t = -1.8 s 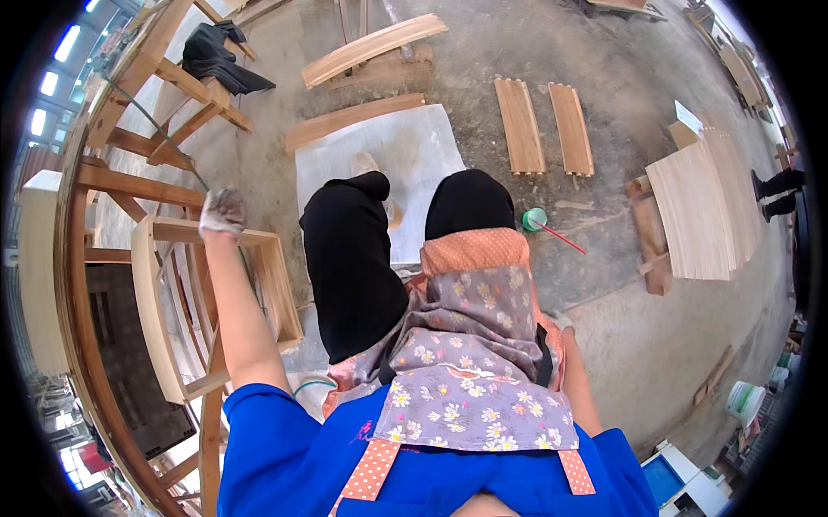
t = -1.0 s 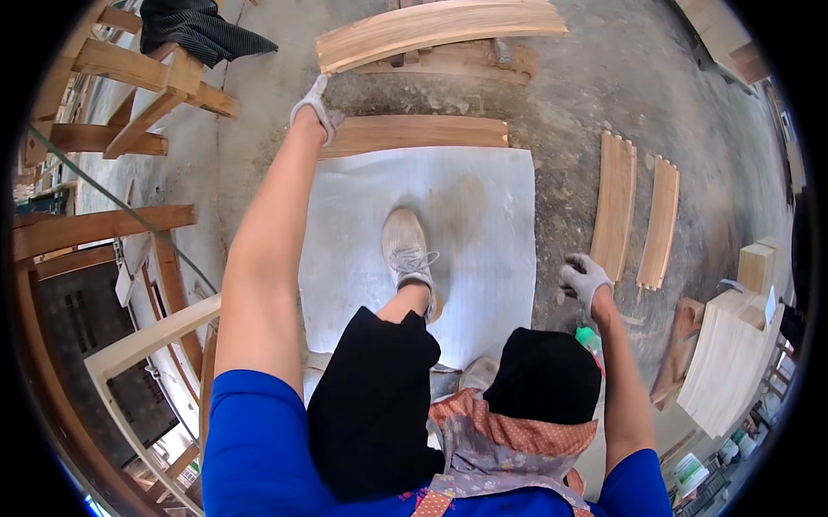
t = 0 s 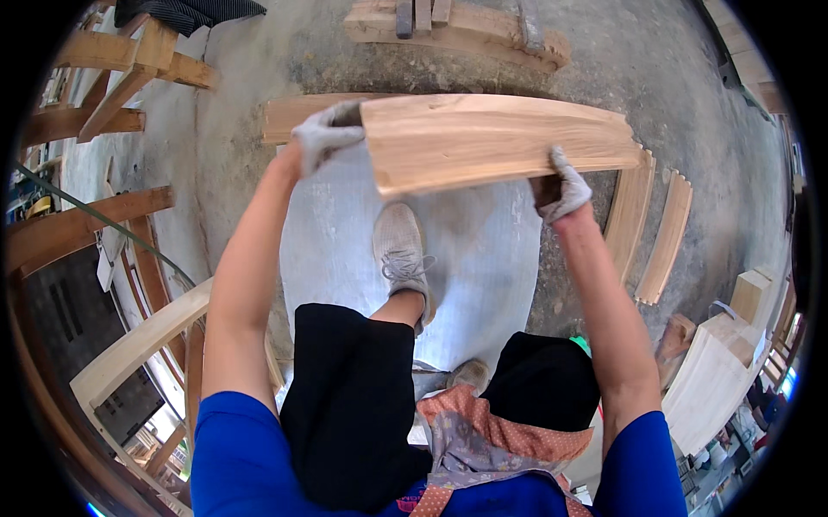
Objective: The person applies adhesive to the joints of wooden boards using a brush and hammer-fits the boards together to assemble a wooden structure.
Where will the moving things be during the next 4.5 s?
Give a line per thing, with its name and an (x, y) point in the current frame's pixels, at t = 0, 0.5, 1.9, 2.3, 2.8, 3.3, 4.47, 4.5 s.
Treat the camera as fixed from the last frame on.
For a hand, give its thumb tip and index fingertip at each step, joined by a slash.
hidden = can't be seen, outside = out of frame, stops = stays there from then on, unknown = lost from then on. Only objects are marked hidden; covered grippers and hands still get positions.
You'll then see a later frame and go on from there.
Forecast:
long wooden board with notched ends: (498, 136) (559, 194) (537, 244) (532, 243) (529, 189) (478, 188) (447, 156) (447, 156)
long wooden board with notched ends: (317, 107) (391, 126) (496, 385) (497, 374) (523, 299) (545, 277) (452, 110) (452, 110)
short wooden board with rounded tenons: (629, 217) (629, 217) (629, 217) (629, 217) (629, 217) (619, 212) (507, 223) (509, 222)
left hand: (363, 131)/(366, 107) (360, 143)/(363, 114) (548, 222)/(539, 199) (543, 205)/(530, 185) (543, 163)/(515, 132) (475, 197)/(464, 183) (521, 258)/(515, 249) (521, 258)/(515, 250)
right hand: (554, 151)/(550, 146) (561, 219)/(562, 215) (585, 232)/(563, 230) (610, 287)/(586, 278) (608, 332)/(598, 316) (589, 282)/(628, 273) (609, 288)/(629, 280) (615, 286)/(634, 279)

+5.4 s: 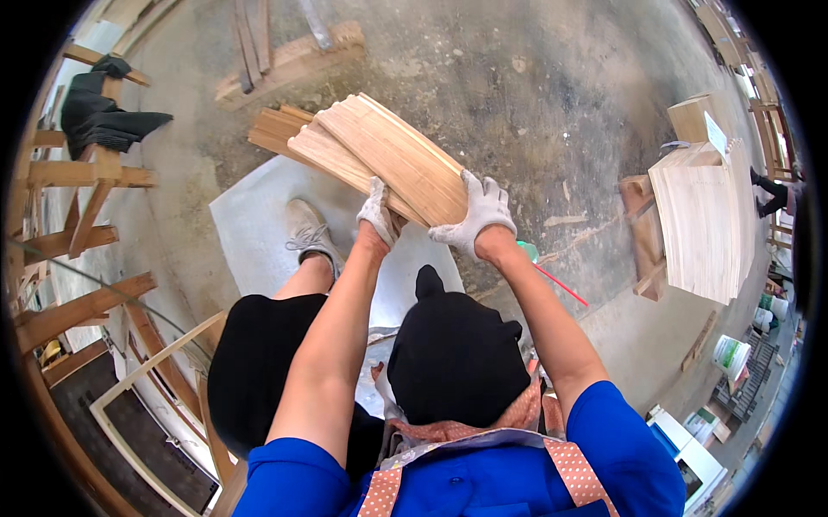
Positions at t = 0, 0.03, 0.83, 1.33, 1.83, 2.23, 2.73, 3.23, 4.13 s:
short wooden board with rounded tenons: (343, 164) (339, 161) (560, 176) (572, 195) (506, 145) (491, 116) (458, 209) (460, 180) (485, 179)
short wooden board with rounded tenons: (395, 158) (392, 156) (486, 145) (506, 176) (454, 160) (434, 149) (447, 151) (450, 146) (472, 151)
red-handled glue brush: (558, 282) (558, 282) (558, 282) (558, 282) (558, 282) (546, 261) (547, 264) (559, 278) (621, 291)
left hand: (376, 174)/(396, 176) (370, 174)/(393, 174) (525, 186)/(518, 144) (543, 201)/(530, 171) (463, 176)/(460, 146) (424, 148)/(425, 123) (437, 152)/(434, 121) (445, 161)/(435, 138) (461, 166)/(452, 148)
right hand: (442, 232)/(476, 173) (443, 232)/(476, 170) (653, 313)/(624, 263) (634, 299)/(620, 270) (549, 305)/(532, 309) (554, 251)/(548, 256) (556, 258)/(550, 260) (580, 289)/(573, 288) (666, 331)/(649, 322)

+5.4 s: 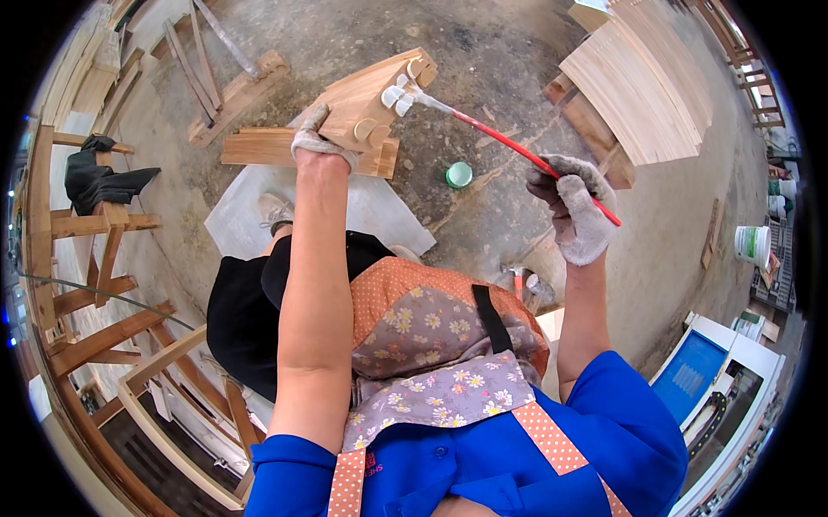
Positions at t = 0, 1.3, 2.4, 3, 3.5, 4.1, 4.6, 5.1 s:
short wooden board with rounded tenons: (383, 114) (380, 112) (374, 105) (371, 104) (371, 103) (284, 109) (298, 95) (324, 99)
short wooden board with rounded tenons: (362, 97) (357, 95) (348, 92) (347, 92) (343, 92) (268, 110) (283, 89) (310, 93)
red-handled glue brush: (508, 142) (521, 130) (499, 146) (484, 157) (497, 158) (513, 178) (502, 180) (489, 177)
left hand: (323, 103)/(328, 99) (318, 103)/(325, 99) (313, 105)/(326, 98) (306, 108)/(318, 101) (306, 108)/(319, 99) (258, 110)/(267, 91) (270, 113)/(275, 95) (288, 105)/(295, 98)
right hand: (571, 178)/(555, 161) (602, 176)/(584, 157) (572, 177)/(552, 162) (557, 179)/(534, 164) (563, 181)/(545, 167) (538, 173)/(526, 174) (517, 171)/(509, 176) (497, 167)/(489, 175)

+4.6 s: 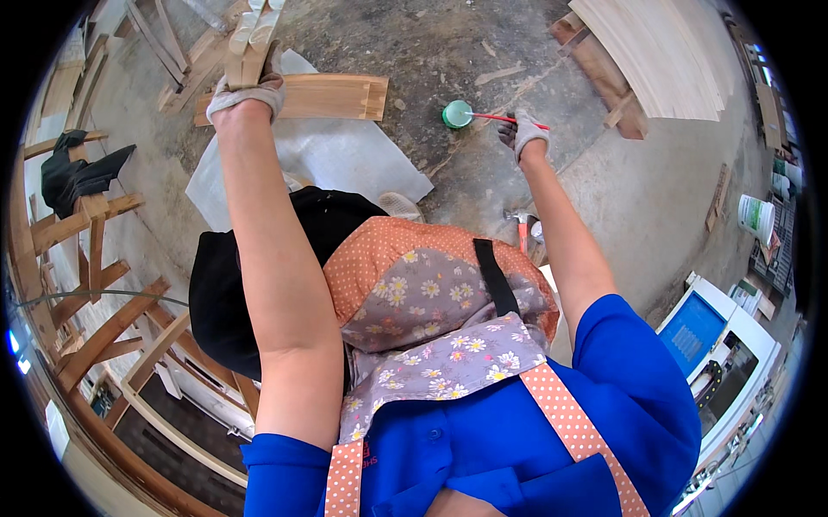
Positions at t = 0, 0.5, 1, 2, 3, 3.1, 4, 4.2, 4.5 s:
short wooden board with rounded tenons: (259, 45) (288, 44) (342, 33) (362, 35) (354, 33) (353, 32) (357, 37) (354, 33) (243, 13)
short wooden board with rounded tenons: (241, 41) (271, 40) (317, 25) (331, 26) (326, 23) (326, 24) (330, 23) (326, 20) (195, 49)
red-handled glue brush: (502, 119) (486, 117) (537, 103) (512, 73) (518, 86) (518, 72) (517, 41) (518, 51) (624, 40)
left hand: (228, 71)/(233, 50) (247, 58)/(254, 49) (274, 50)/(276, 50) (283, 50)/(289, 47) (278, 51)/(288, 48) (279, 50)/(289, 46) (282, 47)/(293, 41) (280, 46)/(289, 40) (267, 19)/(256, 15)
right hand: (519, 110)/(509, 115) (496, 105)/(487, 113) (578, 124)/(564, 117) (592, 96)/(569, 79) (589, 104)/(567, 91) (599, 105)/(575, 89) (586, 78)/(563, 58) (586, 83)/(564, 65) (676, 85)/(640, 46)

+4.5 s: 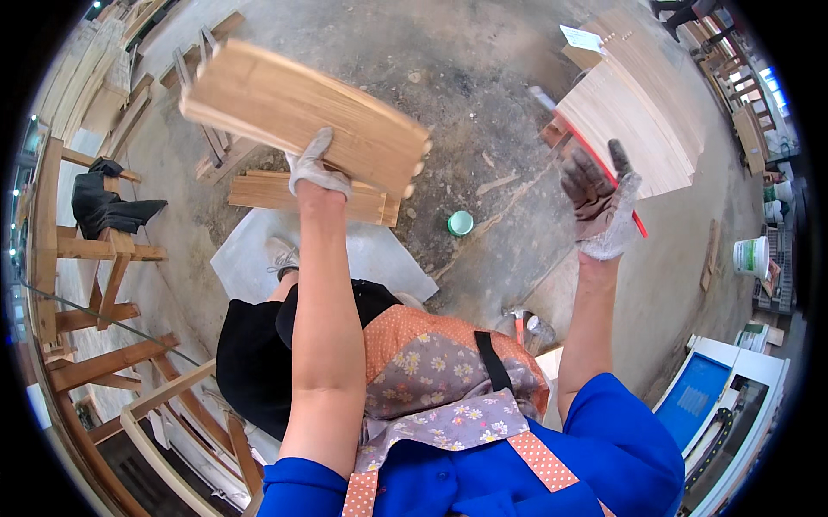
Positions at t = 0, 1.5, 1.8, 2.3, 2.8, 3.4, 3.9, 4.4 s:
short wooden board with rounded tenons: (307, 116) (382, 178) (315, 148) (343, 147) (354, 148) (371, 149) stops
short wooden board with rounded tenons: (265, 136) (355, 211) (317, 193) (338, 192) (346, 193) (370, 189) stops
red-handled glue brush: (589, 151) hidden (514, 188) (493, 224) (498, 236) (536, 187) (528, 182) (533, 177)
left hand: (327, 129)/(315, 120) (327, 133)/(333, 124) (284, 141)/(290, 129) (312, 139)/(310, 136) (323, 140)/(322, 139) (346, 146)/(348, 147) unknown
right hand: (628, 178)/(602, 152) (443, 116)/(427, 131) (536, 186)/(523, 186) (495, 219)/(490, 223) (512, 233)/(504, 234) (587, 217)/(572, 204) (576, 210)/(564, 195) (582, 207)/(570, 194)

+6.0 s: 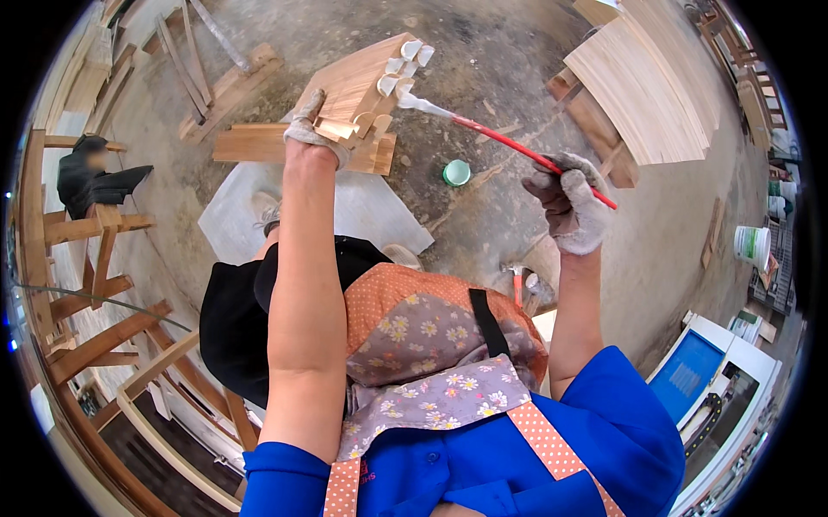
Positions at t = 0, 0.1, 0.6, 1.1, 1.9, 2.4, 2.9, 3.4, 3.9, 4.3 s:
red-handled glue brush: (512, 145) (507, 130) (494, 137) (504, 129) (494, 141) (482, 178) (495, 178) (510, 136) (503, 143) (514, 155)
right hand: (575, 174)/(560, 157) (576, 168)/(560, 150) (570, 157)/(548, 150) (569, 149)/(550, 145) (544, 160)/(529, 154) (488, 174)/(483, 176) (521, 180)/(512, 178) (584, 170)/(568, 152) (576, 174)/(560, 155) (545, 163)/(536, 157)

